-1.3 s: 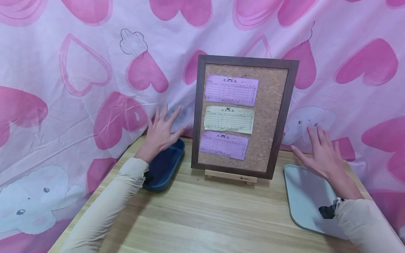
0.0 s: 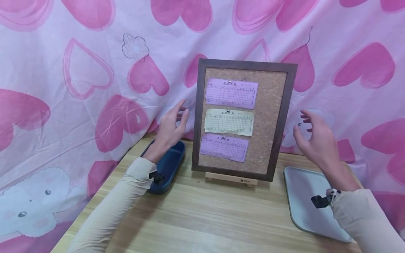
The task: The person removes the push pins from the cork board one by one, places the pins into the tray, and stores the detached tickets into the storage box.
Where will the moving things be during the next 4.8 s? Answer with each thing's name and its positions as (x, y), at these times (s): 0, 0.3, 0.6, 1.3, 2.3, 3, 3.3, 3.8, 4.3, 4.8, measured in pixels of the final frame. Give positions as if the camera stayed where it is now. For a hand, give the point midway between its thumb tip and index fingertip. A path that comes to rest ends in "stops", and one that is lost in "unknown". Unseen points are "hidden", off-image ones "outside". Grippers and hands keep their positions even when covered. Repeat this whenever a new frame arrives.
left hand: (187, 105) (191, 103) (196, 100) (202, 92) (208, 87) (208, 86) (208, 87) (208, 88) (208, 84) (208, 84)
right hand: (300, 118) (299, 111) (290, 105) (272, 101) (254, 96) (244, 90) (241, 87) (237, 85) (233, 82) (232, 82)

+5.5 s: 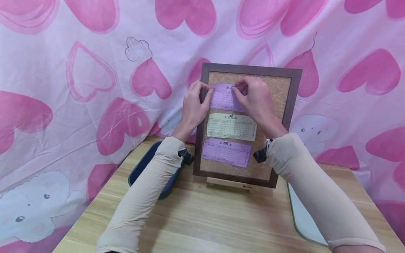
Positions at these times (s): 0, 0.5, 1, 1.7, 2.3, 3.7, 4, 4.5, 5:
purple paper ticket: (232, 98) (232, 98) (232, 98) (231, 98) (231, 99) (229, 98) (226, 101) (221, 102) (209, 104)
small push pin: (233, 86) (233, 86) (232, 85) (232, 85) (232, 87) (261, 102) (264, 110) (271, 124) (285, 139)
left hand: (211, 88) (212, 88) (212, 89) (212, 89) (212, 90) (203, 91) (199, 95) (196, 102) (184, 109)
right hand: (236, 86) (236, 86) (235, 86) (235, 86) (236, 88) (266, 103) (269, 111) (275, 126) (290, 142)

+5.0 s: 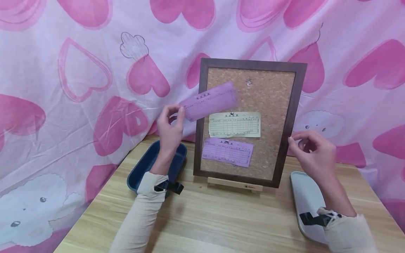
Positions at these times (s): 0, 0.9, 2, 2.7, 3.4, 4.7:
purple paper ticket: (208, 102) (182, 137) (174, 162) (169, 167) (178, 173) (178, 173)
small push pin: (289, 138) (313, 160) (315, 164) (311, 170) (310, 180) (309, 175)
left hand: (182, 108) (156, 121) (170, 143) (167, 150) (187, 144) (196, 138)
right hand: (294, 141) (317, 162) (321, 167) (315, 171) (313, 182) (313, 177)

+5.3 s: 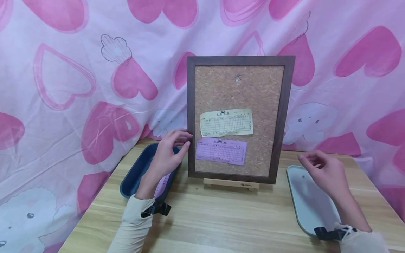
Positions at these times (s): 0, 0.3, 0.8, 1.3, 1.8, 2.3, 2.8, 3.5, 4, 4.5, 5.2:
left hand: (191, 140) (192, 141) (195, 140) (200, 131) (200, 123) (202, 121) stops
right hand: (305, 158) (298, 156) (277, 153) (260, 144) (245, 134) (242, 123) (231, 117) (224, 112) stops

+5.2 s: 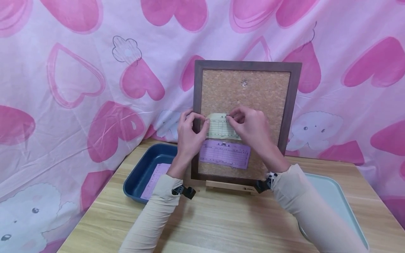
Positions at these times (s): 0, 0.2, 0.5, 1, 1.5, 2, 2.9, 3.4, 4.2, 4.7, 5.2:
pale yellow paper ticket: (228, 126) (228, 126) (228, 126) (227, 127) (228, 127) (227, 126) (218, 130) (214, 130) (205, 132) (198, 131) (189, 138)
small push pin: (227, 116) (227, 116) (226, 116) (224, 117) (229, 117) (236, 120) (253, 128) (271, 136) (296, 149) (309, 160) (309, 165)
left hand: (207, 120) (207, 120) (207, 121) (207, 121) (206, 121) (203, 121) (194, 123) (190, 126) (181, 132) (176, 128) (168, 129)
right hand: (230, 117) (230, 117) (229, 117) (228, 119) (231, 118) (239, 120) (257, 130) (275, 137) (300, 151) (314, 163) (314, 167)

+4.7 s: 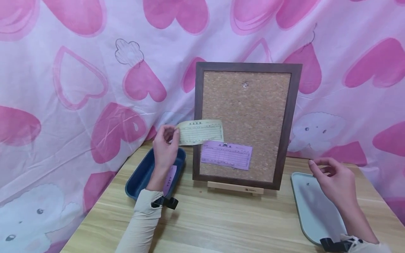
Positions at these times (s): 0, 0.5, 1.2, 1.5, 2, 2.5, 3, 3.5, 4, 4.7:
pale yellow paper ticket: (199, 132) (190, 139) (185, 149) (182, 153) (177, 160) (175, 170) (162, 176) (165, 176) (166, 180) (166, 180)
small push pin: (310, 161) (311, 165) (305, 172) (308, 177) (308, 179) (308, 182) (309, 184) (312, 184) stops
left hand: (178, 129) (170, 130) (168, 133) (168, 135) (166, 140) (169, 151) (164, 155) (171, 156) (180, 150) (192, 145)
right hand: (315, 163) (315, 167) (308, 175) (310, 178) (311, 183) (312, 186) (314, 187) stops

